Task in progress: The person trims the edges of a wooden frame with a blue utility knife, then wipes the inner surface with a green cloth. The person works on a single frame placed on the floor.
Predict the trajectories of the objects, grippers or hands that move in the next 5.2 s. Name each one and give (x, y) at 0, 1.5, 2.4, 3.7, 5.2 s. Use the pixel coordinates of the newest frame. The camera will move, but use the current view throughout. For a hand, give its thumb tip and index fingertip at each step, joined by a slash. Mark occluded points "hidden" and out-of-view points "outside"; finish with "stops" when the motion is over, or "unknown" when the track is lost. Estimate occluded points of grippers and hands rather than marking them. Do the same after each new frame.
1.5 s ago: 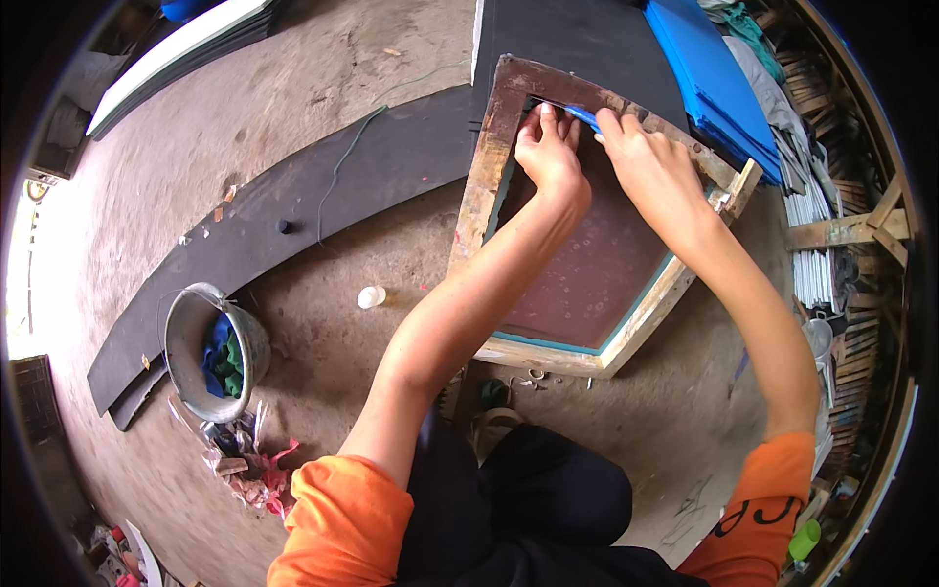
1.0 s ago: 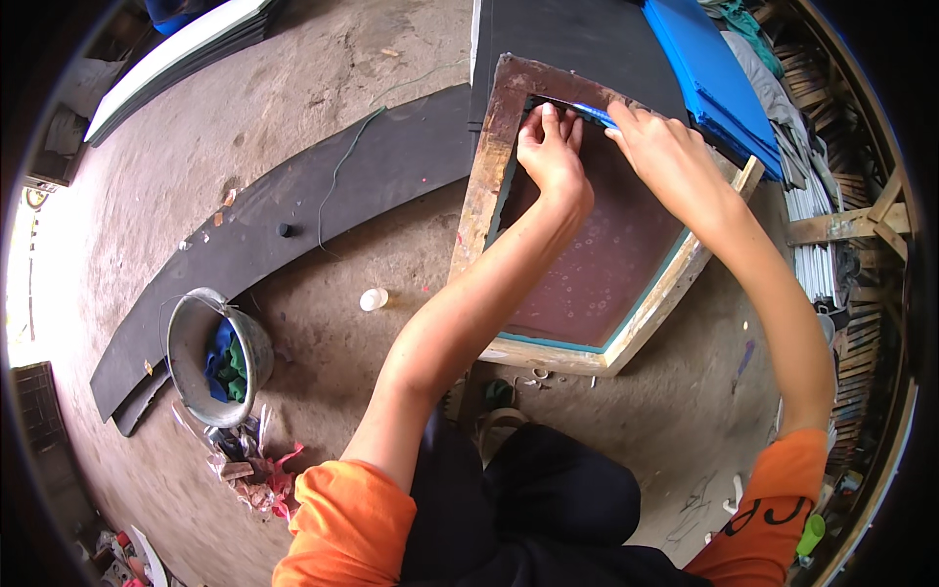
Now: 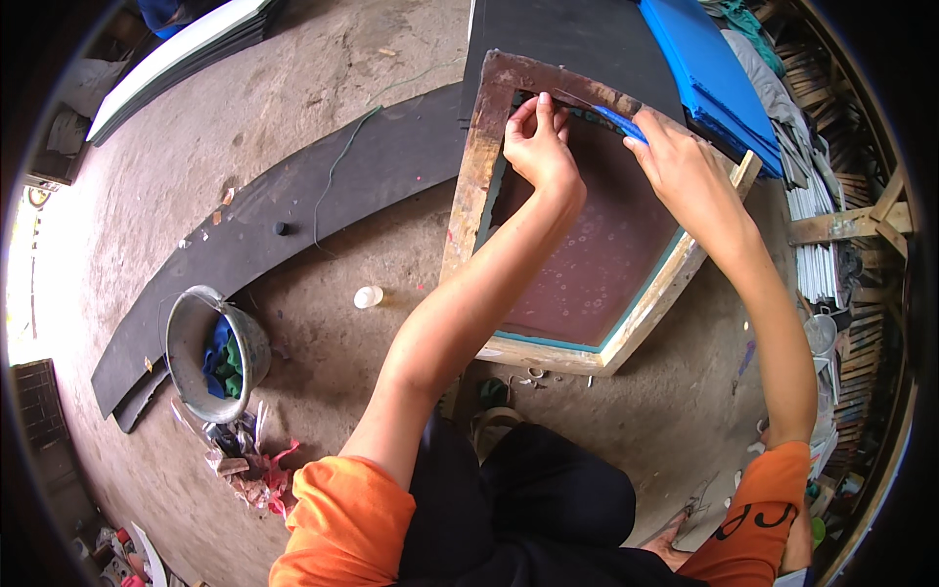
blue utility knife: (619, 122) (583, 116) (637, 125) (582, 113) (671, 156)
right hand: (635, 141)/(644, 128) (608, 135)/(619, 123) (649, 144)/(657, 135) (613, 133)/(623, 125) (668, 165)/(671, 172)

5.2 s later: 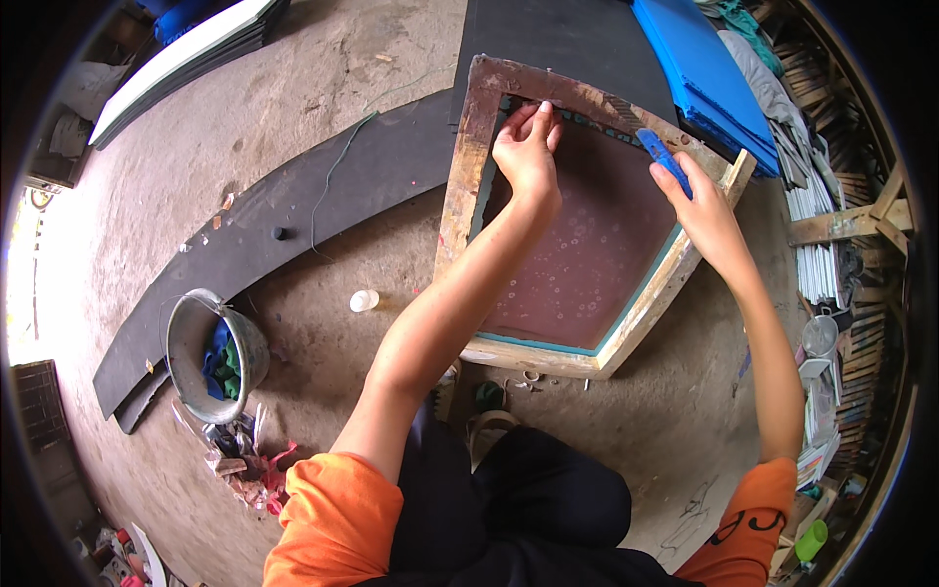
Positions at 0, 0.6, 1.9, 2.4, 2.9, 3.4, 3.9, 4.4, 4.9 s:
blue utility knife: (662, 157) (633, 133) (617, 126) (661, 144) (638, 134) (630, 124) (603, 121) (586, 121) (583, 117)
left hand: (545, 105)/(535, 107) (542, 105)/(541, 107) (530, 116)/(549, 132) (562, 116)/(535, 104) (554, 109)/(543, 108) (568, 105)/(545, 108) (549, 106)/(543, 110) stops
right hand: (658, 167)/(663, 174) (639, 148)/(650, 156) (634, 141)/(653, 139) (668, 155)/(688, 157) (645, 146)/(664, 144) (638, 139)/(656, 136) (613, 136)/(634, 134) (602, 137)/(623, 135) (601, 132)/(621, 131)

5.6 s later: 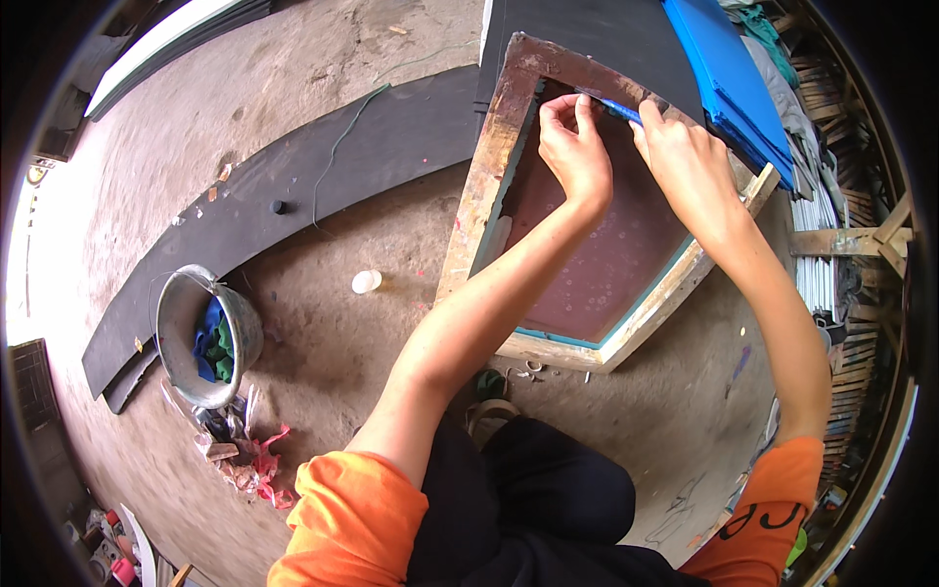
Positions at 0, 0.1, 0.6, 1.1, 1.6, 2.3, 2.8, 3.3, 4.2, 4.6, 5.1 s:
blue utility knife: (621, 110) (616, 105) (613, 107) (627, 119) (626, 115) (647, 127) (667, 134) (640, 121) (643, 126) (637, 121) (630, 118)
left hand: (582, 96)/(578, 103) (582, 97)/(578, 103) (581, 97)/(579, 104) (575, 97)/(575, 101) (577, 100)/(578, 105) (572, 108)/(569, 102) (598, 105)/(583, 98) stops
right hand: (636, 127)/(654, 124) (634, 125)/(653, 122) (631, 126)/(650, 122) (642, 136)/(659, 129) (644, 134)/(663, 129) (658, 144)/(673, 145) (674, 150)/(686, 153) (654, 141)/(671, 140) (655, 144)/(675, 144) (652, 138)/(669, 138) (649, 136)/(666, 135)

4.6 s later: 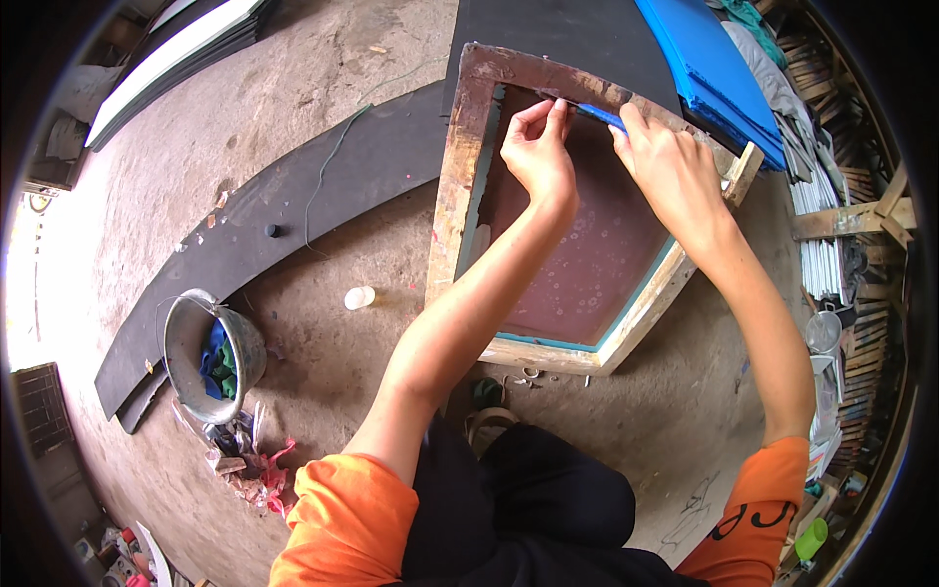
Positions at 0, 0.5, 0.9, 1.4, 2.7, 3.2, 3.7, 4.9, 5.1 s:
blue utility knife: (602, 116) (595, 114) (581, 107) (591, 114) (596, 111) (624, 119) (600, 119) (604, 119) (594, 115)
left hand: (558, 100)/(549, 102) (560, 102)/(551, 103) (561, 109)/(551, 105) (561, 106)/(524, 116) (559, 104)/(532, 107) (547, 98)/(546, 99) (554, 103)/(548, 105) (560, 112)/(557, 112) (568, 118)/(563, 116)

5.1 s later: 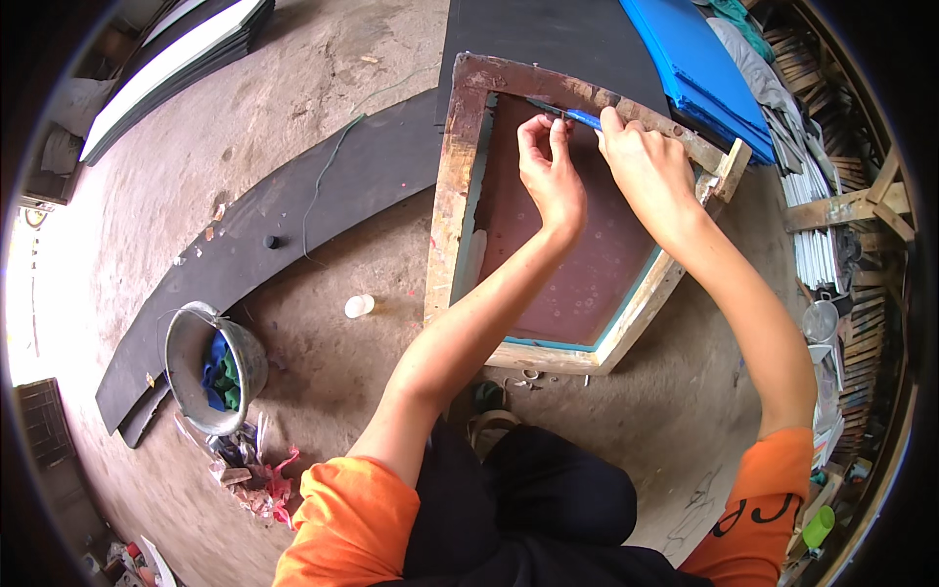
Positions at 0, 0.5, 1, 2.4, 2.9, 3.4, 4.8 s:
blue utility knife: (584, 119) (606, 128) (643, 142) (641, 143) (608, 133) (603, 129) (639, 146)
left hand: (558, 123)/(554, 122) (561, 133)/(557, 134) (555, 130)/(544, 128) (570, 117)/(563, 120) (574, 120)/(567, 122) (574, 124)/(570, 125) (591, 121)/(585, 125)
right hand: (608, 135)/(624, 133) (625, 144)/(644, 145) (651, 158)/(666, 160) (646, 157)/(661, 162) (623, 150)/(644, 152) (623, 145)/(641, 149) (648, 162)/(668, 162)

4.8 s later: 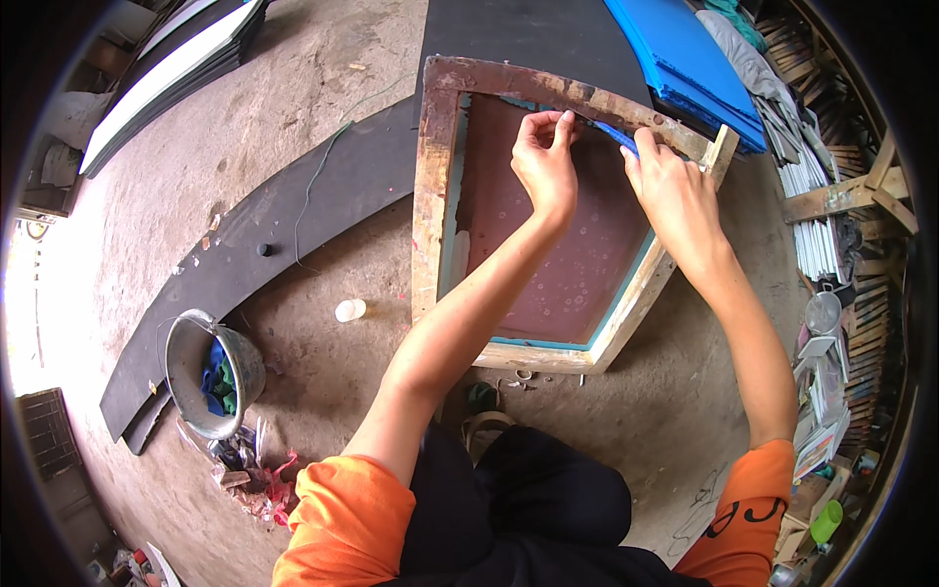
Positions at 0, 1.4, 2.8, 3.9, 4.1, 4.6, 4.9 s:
blue utility knife: (616, 136) (608, 126) (606, 127) (599, 123) (609, 127) (651, 142) (628, 134)
right hand: (626, 152)/(647, 151) (626, 137)/(639, 131) (623, 145)/(638, 135) (620, 138)/(633, 130) (633, 140)/(647, 138) (661, 156)/(674, 150) (641, 150)/(655, 144)

